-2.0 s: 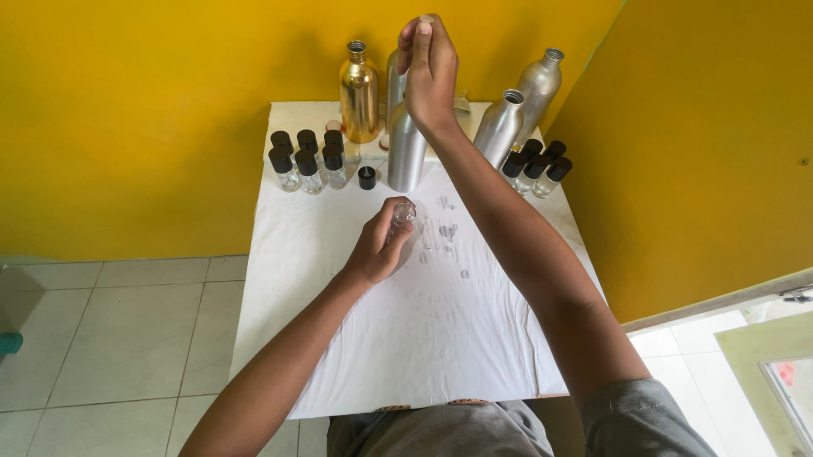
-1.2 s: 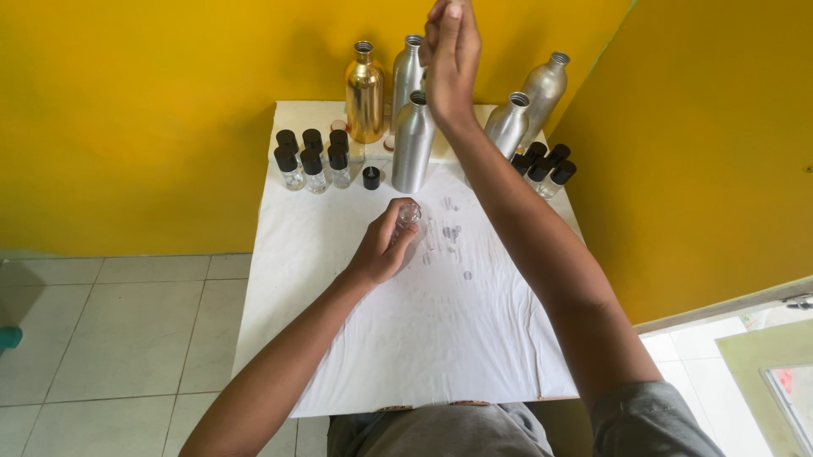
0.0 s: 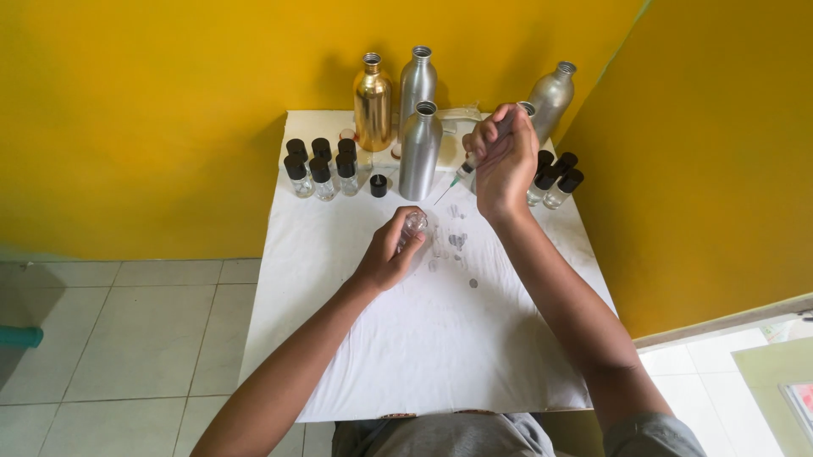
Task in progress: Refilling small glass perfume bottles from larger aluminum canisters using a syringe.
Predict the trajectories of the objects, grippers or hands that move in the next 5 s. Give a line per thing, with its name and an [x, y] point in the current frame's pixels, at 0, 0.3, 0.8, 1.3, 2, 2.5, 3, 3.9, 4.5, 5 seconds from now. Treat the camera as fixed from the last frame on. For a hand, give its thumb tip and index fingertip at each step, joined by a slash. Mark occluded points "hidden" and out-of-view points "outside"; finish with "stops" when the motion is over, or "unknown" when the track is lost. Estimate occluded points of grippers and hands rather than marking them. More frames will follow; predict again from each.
clear plastic syringe with green needle hub: [481, 152] [476, 160] [463, 166] [475, 182] [482, 181] [482, 181] [484, 178] [506, 69] [430, 75] [421, 76]
small clear glass perfume bottle: [413, 227] [413, 227] [418, 233] [426, 236] [424, 235] [423, 237] [422, 233] [398, 219] stops
left hand: [421, 236]/[425, 224] [422, 235]/[425, 221] [428, 239]/[428, 224] [433, 243]/[437, 232] [431, 242]/[436, 232] [431, 243]/[435, 230] [432, 241]/[433, 229] [402, 226]/[409, 215] stops
right hand: [522, 112]/[502, 116] [513, 131]/[495, 133] [494, 129]/[469, 135] [513, 135]/[493, 171] [519, 138]/[502, 168] [518, 138]/[502, 167] [518, 137]/[503, 167] [535, 47]/[508, 54] [445, 48]/[422, 55] [431, 52]/[404, 61]

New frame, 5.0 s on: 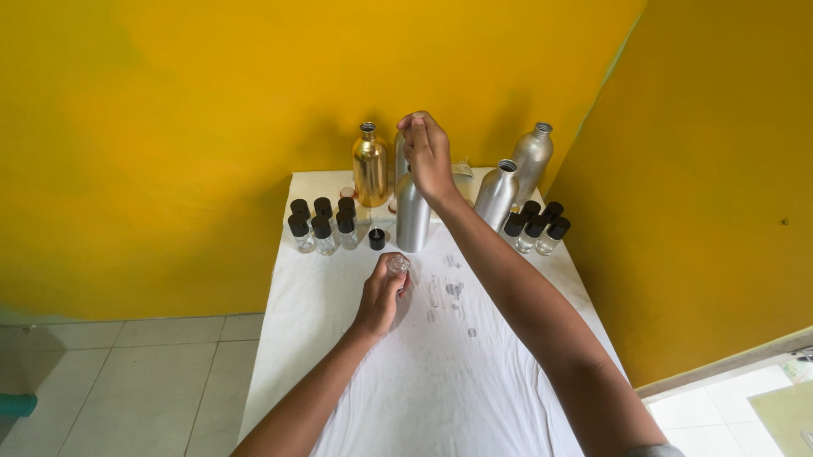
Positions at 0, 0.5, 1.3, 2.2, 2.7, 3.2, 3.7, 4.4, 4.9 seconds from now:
clear plastic syringe with green needle hub: [414, 140] [410, 140] [411, 135] [481, 164] [467, 199] [464, 204] [455, 204] [476, 218] [477, 218]
small clear glass perfume bottle: [396, 269] [398, 270] [401, 266] [404, 268] [401, 269] [402, 269] [407, 270] [419, 279] [417, 276]
left hand: [402, 275]/[408, 265] [404, 276]/[411, 267] [406, 274]/[412, 266] [410, 276]/[417, 265] [412, 275]/[411, 252] [416, 274]/[412, 251] [419, 276]/[418, 252] [430, 285]/[431, 266] [429, 285]/[428, 263]
right hand: [422, 120]/[398, 128] [416, 123]/[399, 134] [416, 115]/[400, 131] [515, 138]/[489, 141] [502, 171]/[482, 173] [499, 177]/[479, 180] [479, 173]/[458, 176] [514, 180]/[494, 217] [517, 183]/[498, 216]

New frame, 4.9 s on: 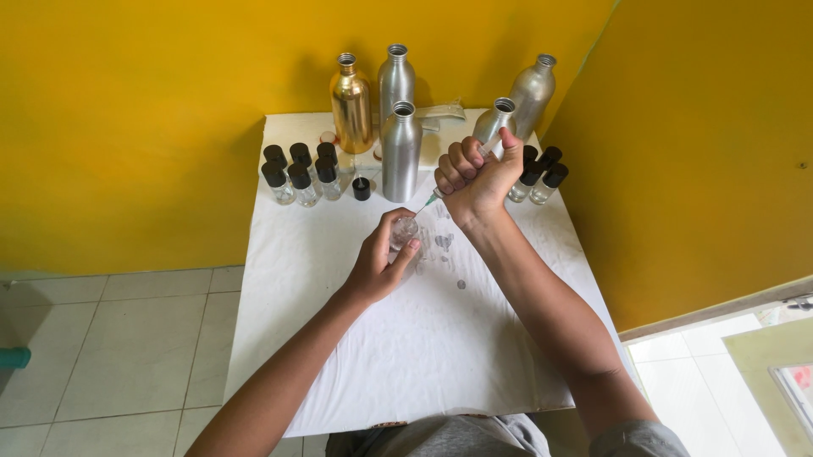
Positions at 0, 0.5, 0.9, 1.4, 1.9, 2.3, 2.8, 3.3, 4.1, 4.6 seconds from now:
clear plastic syringe with green needle hub: [466, 169] [466, 167] [466, 167] [467, 163] [467, 163] [464, 166] [465, 165] [463, 165] [464, 147] [434, 35]
left hand: [416, 242]/[415, 219] [410, 241]/[415, 220] [414, 241]/[412, 219] [413, 240]/[408, 217] [412, 238]/[406, 217] [413, 239]/[407, 218] [414, 240]/[408, 219] [415, 240]/[408, 219] [412, 237]/[405, 217] [405, 234]/[397, 211]
right hand: [510, 128]/[489, 165] [507, 128]/[488, 164] [505, 129]/[488, 164] [505, 124]/[487, 161] [508, 124]/[488, 162] [503, 127]/[483, 163] [502, 128]/[483, 162] [500, 127]/[481, 162] [500, 116]/[475, 142] [459, 3]/[435, 19]

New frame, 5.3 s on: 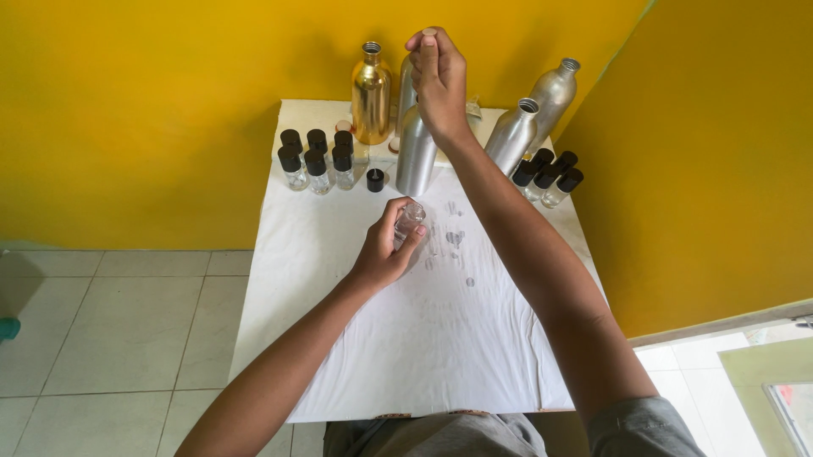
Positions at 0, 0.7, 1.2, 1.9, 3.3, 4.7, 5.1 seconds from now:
clear plastic syringe with green needle hub: [426, 61] [422, 63] [433, 50] [436, 58] [506, 124] [484, 185] [483, 185]
small clear glass perfume bottle: [409, 220] [410, 222] [410, 223] [412, 225] [405, 219] [425, 237] [421, 234]
left hand: [421, 228]/[415, 205] [423, 232]/[417, 208] [423, 232]/[418, 209] [424, 234]/[419, 209] [413, 228]/[418, 209] [436, 245]/[438, 228] [435, 243]/[435, 229]
right hand: [424, 38]/[406, 48] [423, 39]/[404, 57] [437, 26]/[418, 45] [440, 23]/[421, 42] [558, 88]/[537, 92] [523, 133]/[502, 174] [526, 138]/[508, 175]

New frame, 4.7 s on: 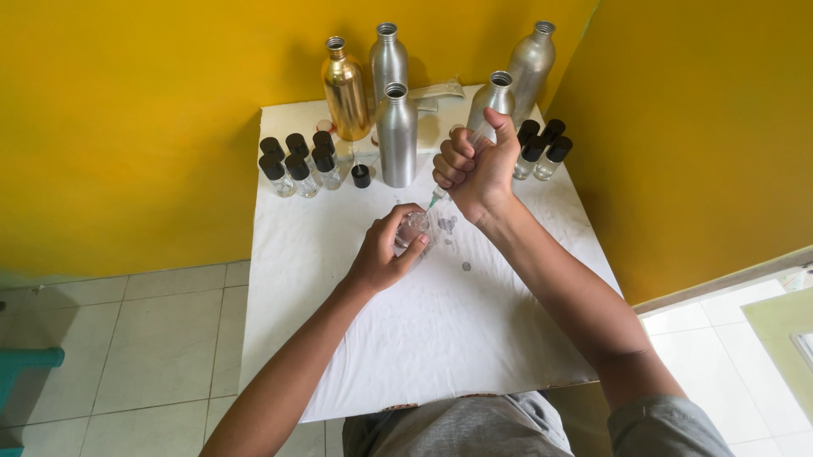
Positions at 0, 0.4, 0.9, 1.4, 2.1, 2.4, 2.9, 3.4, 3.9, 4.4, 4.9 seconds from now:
clear plastic syringe with green needle hub: [462, 168] [462, 168] [461, 168] [464, 164] [464, 163] [463, 163] [462, 163] [462, 164] [466, 154] [448, 152] [487, 186]
right hand: [494, 108]/[479, 154] [499, 114]/[486, 154] [499, 116]/[486, 153] [502, 116]/[489, 152] [501, 117]/[490, 152] [498, 117]/[489, 151] [497, 118]/[488, 152] [493, 119]/[487, 152] [494, 109]/[486, 143] [461, 129]/[443, 152] [479, 197]/[470, 192]

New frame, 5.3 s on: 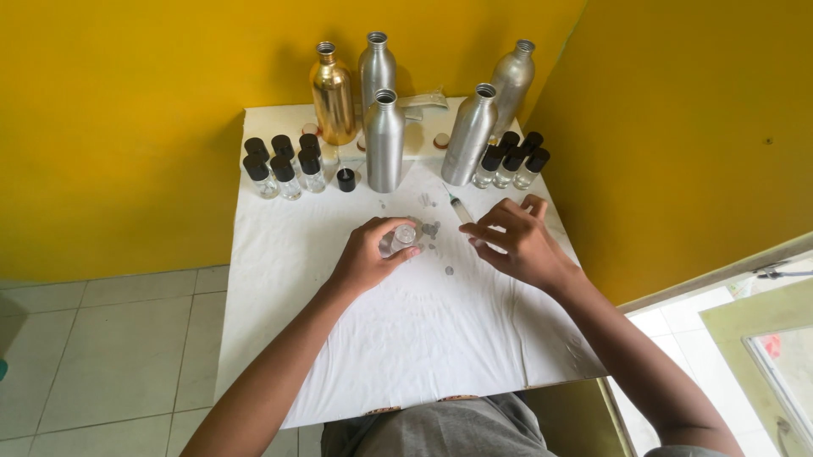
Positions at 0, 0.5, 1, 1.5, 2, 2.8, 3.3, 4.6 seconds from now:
black spray cap with dip tube: [346, 180] [346, 180] [346, 180] [346, 180] [356, 186] [378, 205] [391, 226] [412, 233]
left hand: [416, 252]/[414, 227] [421, 246]/[418, 218] [421, 257]/[418, 220] [353, 224]/[359, 182] [350, 212]/[361, 178] [371, 212]/[374, 191] [374, 223]/[403, 218] [419, 240]/[424, 214]
right hand: [473, 236]/[465, 230] [462, 248]/[455, 244] [460, 245]/[446, 220] [411, 254]/[409, 232] [408, 250]/[411, 230] [411, 247]/[414, 226] [409, 250]/[412, 229] [413, 247]/[425, 242]

